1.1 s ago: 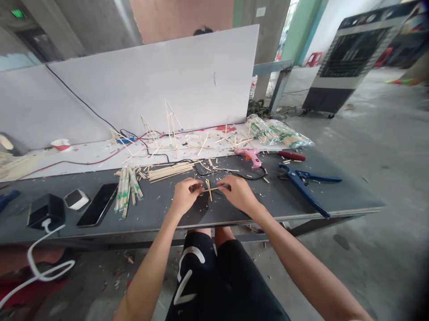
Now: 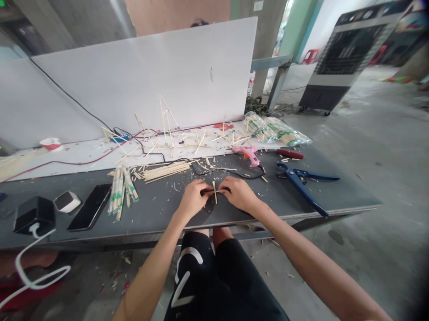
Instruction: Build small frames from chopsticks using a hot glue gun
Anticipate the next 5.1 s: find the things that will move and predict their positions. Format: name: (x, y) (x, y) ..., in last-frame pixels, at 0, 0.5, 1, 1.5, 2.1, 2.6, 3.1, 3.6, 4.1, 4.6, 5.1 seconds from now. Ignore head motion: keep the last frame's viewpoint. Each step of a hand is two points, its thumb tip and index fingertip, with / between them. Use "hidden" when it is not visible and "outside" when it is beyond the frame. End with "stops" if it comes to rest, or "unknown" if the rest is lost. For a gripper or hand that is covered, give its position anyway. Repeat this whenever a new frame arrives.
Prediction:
single wooden chopstick: hidden hidden hidden hidden hidden (174, 174) (196, 156) (169, 139) (189, 148) (209, 163) (211, 162)
left hand: (211, 192)/(215, 190) (217, 195)/(219, 190) (216, 195)/(218, 190) (190, 190)/(195, 187) (170, 173)/(173, 175) (172, 176)/(172, 178) (184, 157)/(187, 160) (177, 153)/(180, 156) (194, 151)/(198, 157) (208, 172)/(208, 178) (202, 189)/(202, 190)
right hand: (223, 190)/(219, 192) (223, 189)/(220, 192) (224, 189)/(219, 193) (248, 196)/(251, 205) (274, 185)/(269, 191) (220, 148)/(215, 152) (202, 154)/(202, 158) (229, 135)/(226, 135) (203, 158)/(202, 161) (204, 160)/(209, 167) (208, 156)/(212, 163)

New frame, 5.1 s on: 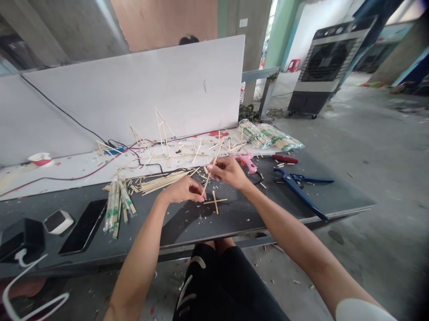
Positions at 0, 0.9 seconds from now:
left hand: (203, 200)/(203, 201) (206, 190)/(207, 192)
right hand: (207, 167)/(212, 174) (246, 159)/(251, 164)

